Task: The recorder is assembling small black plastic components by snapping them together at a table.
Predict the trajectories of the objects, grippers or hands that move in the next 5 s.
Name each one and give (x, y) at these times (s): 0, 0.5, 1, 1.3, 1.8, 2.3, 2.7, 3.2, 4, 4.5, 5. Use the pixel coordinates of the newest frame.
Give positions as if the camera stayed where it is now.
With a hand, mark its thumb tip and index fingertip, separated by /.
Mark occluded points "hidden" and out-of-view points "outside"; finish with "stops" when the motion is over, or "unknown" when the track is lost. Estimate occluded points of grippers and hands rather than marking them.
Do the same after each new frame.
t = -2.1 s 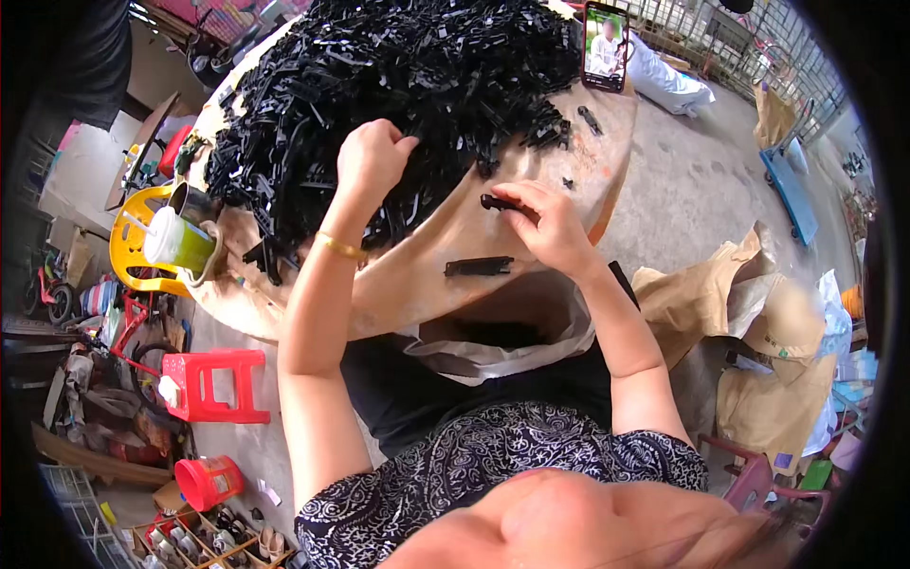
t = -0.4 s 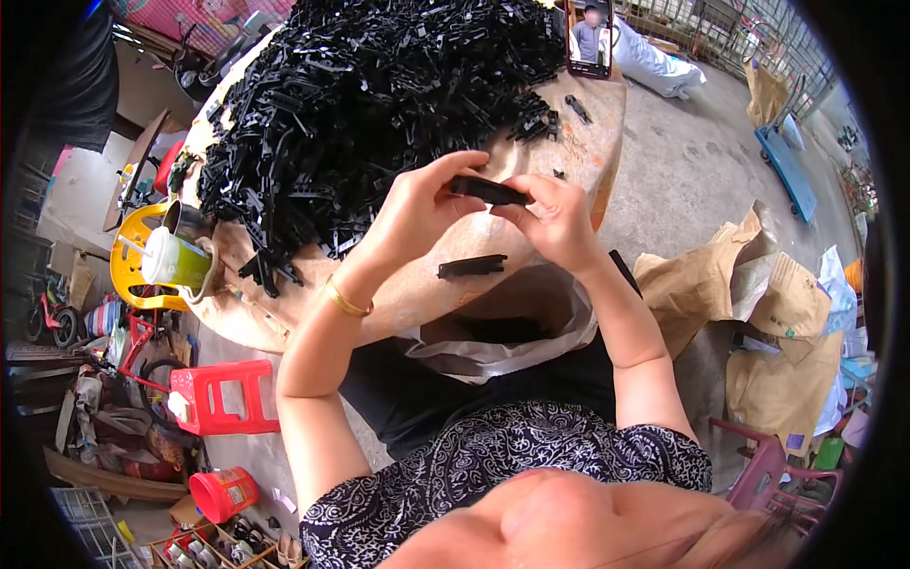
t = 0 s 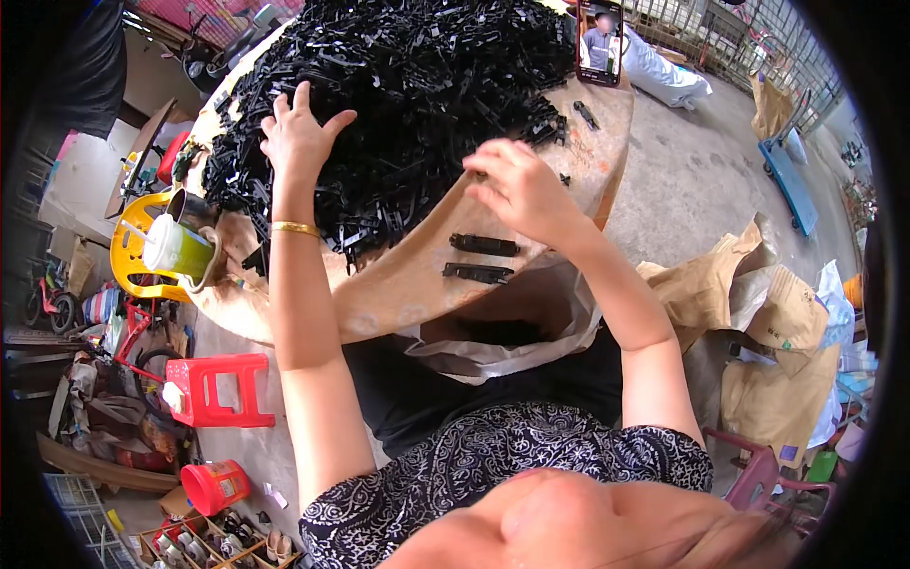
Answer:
black plastic clip: hidden hidden (454, 134) (453, 162) (448, 166) (475, 167) (489, 178) (491, 188) (482, 190) (487, 233) (487, 233)
left hand: (340, 111)/(304, 83) (395, 136)/(387, 118) (431, 152)/(432, 129) (470, 190)/(450, 155) (460, 178)/(453, 149) (460, 180)/(462, 157) (475, 189)/(476, 170) (481, 198)/(483, 185) (481, 204)/(481, 180) (400, 123)/(383, 110) (442, 143)/(436, 128)
right hand: (470, 193)/(471, 165) (486, 167)/(480, 154) (482, 166)/(464, 147) (481, 176)/(458, 166) (485, 173)/(469, 159) (477, 196)/(482, 160) (489, 197)/(495, 168) (493, 207)/(499, 179) (498, 203)/(495, 185) (490, 179)/(492, 171) (508, 162)/(501, 133)

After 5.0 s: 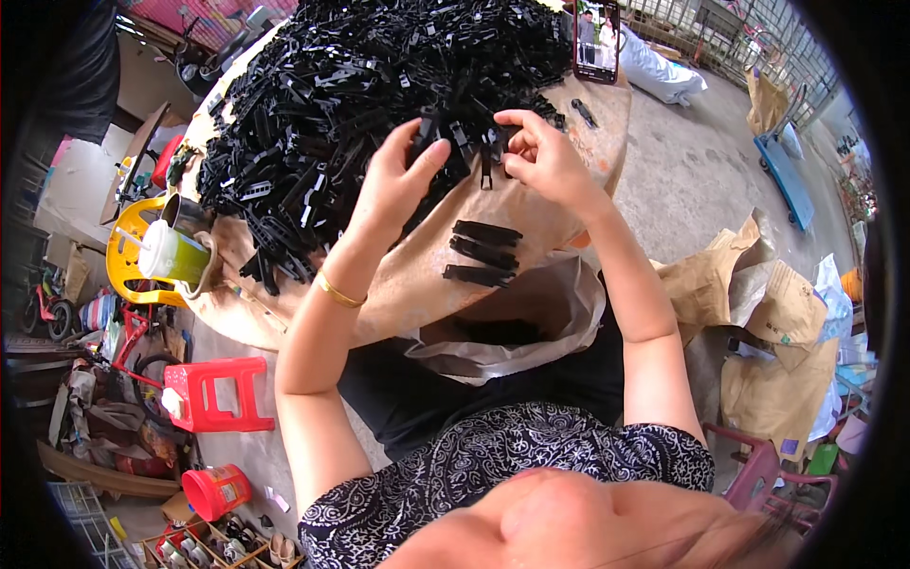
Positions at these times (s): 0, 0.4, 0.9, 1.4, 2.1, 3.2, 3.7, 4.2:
black plastic clip: (428, 132) (474, 169) (472, 175) (485, 184) (479, 222) (499, 230) stops
left hand: (439, 143)/(432, 127) (469, 180)/(469, 157) (463, 171)/(473, 166) (468, 195)/(469, 170) (429, 200)/(432, 167) (452, 166)/(459, 155) (470, 192)/(466, 167) (467, 203)/(475, 173)
right hand: (505, 161)/(498, 132) (491, 179)/(497, 156) (494, 189)/(489, 177) (485, 209)/(488, 175) (493, 232)/(491, 220) (489, 189)/(486, 167) (489, 198)/(487, 183) (489, 209)/(490, 171)

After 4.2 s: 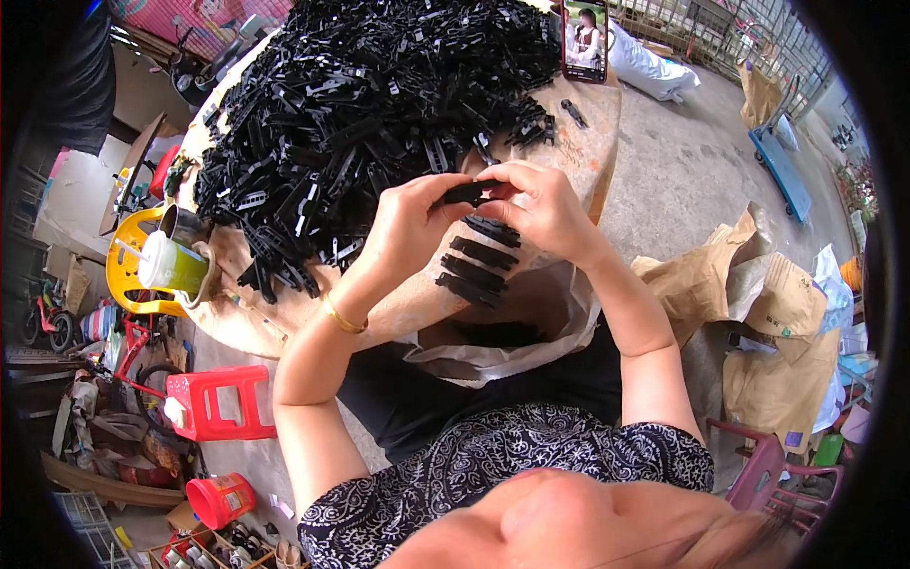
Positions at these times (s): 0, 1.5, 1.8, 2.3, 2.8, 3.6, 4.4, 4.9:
black plastic clip: (466, 192) (479, 225) (479, 225) (479, 225) (479, 225) (479, 225) hidden hidden
black plastic clip: hidden (434, 155) (453, 173) (453, 176) (455, 173) (472, 205) hidden hidden
left hand: (459, 207)/(466, 177) (418, 159)/(419, 148) (436, 174)/(450, 158) (458, 187)/(448, 158) (452, 190)/(445, 162) (470, 218)/(466, 197) (492, 190)/(480, 180) (470, 192)/(477, 171)
right hand: (481, 212)/(481, 175) (479, 124)/(478, 127) (475, 156)/(469, 158) (487, 165)/(487, 166) (470, 194)/(470, 163) (500, 164)/(496, 145) (511, 154)/(504, 123) (512, 193)/(505, 183)

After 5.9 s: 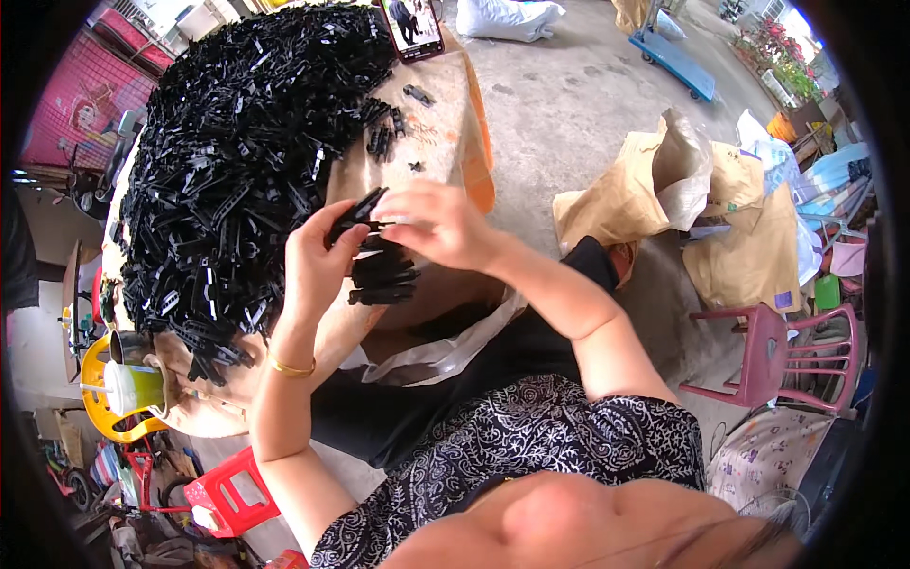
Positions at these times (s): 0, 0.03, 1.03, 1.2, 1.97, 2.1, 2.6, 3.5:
black plastic clip: (355, 213) (352, 212) (331, 178) (334, 178) (359, 217) (357, 228) (355, 232) (367, 243)
brown paper sack: (636, 185) (636, 185) (540, 155) (531, 158) (501, 171) stops
left hand: (362, 227)/(357, 209) (356, 226)/(351, 208) (328, 193)/(330, 180) (328, 195)/(331, 180) (339, 210)/(363, 204) (343, 219)/(361, 210) (356, 254)/(347, 217) (370, 257)/(369, 235)
right hand: (390, 232)/(382, 216) (429, 197)/(429, 175) (506, 167)/(507, 156) (504, 168)/(516, 138) (377, 214)/(368, 202) (377, 225)/(364, 216) (373, 249)/(362, 212) (384, 254)/(380, 224)

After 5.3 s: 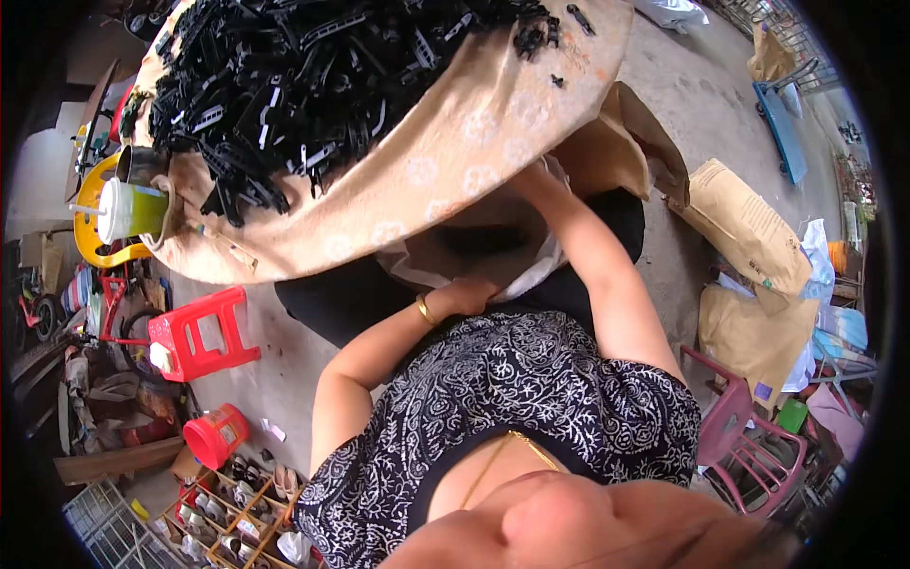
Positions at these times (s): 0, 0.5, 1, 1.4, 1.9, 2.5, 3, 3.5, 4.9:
black plastic clip: hidden hidden hidden hidden (478, 59) (428, 83) (460, 100) (472, 108) (468, 156)
left hand: (481, 301)/(498, 291) (498, 298)/(501, 287) (492, 291)/(485, 290) (527, 276)/(532, 255) (411, 54)/(403, 26) (445, 98)/(429, 75) (448, 118)/(451, 91) (460, 136)/(467, 104) (429, 68)/(462, 83)
right hand: (490, 161)/(493, 131) (468, 152)/(469, 118) (541, 198)/(523, 175) (556, 21)/(562, 16) (480, 76)/(475, 54) (463, 97)/(449, 76) (472, 128)/(469, 90) (478, 129)/(484, 106) (465, 106)/(464, 77)

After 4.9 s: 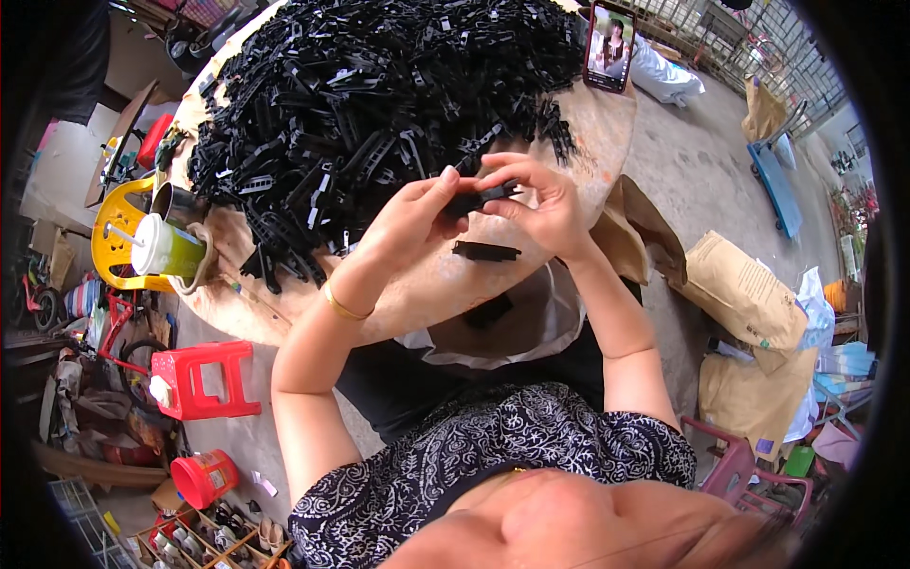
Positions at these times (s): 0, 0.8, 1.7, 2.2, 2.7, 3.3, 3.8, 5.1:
black plastic clip: (478, 198) (494, 210) (491, 238) stops
black plastic clip: hidden hidden hidden (446, 157) (453, 180) (474, 187) (481, 199) (504, 238)
left hand: (459, 174)/(483, 186) (480, 222)/(485, 195) (376, 150)/(377, 144) (423, 163)/(435, 154) (447, 194)/(454, 162) (456, 197)/(466, 163) (473, 210)/(478, 183) (483, 209)/(483, 185)
right hand: (486, 209)/(487, 184) (502, 226)/(503, 198) (534, 161)/(530, 146) (469, 174)/(452, 155) (483, 188)/(473, 171) (479, 213)/(479, 174) (493, 214)/(498, 189) (509, 202)/(498, 186)

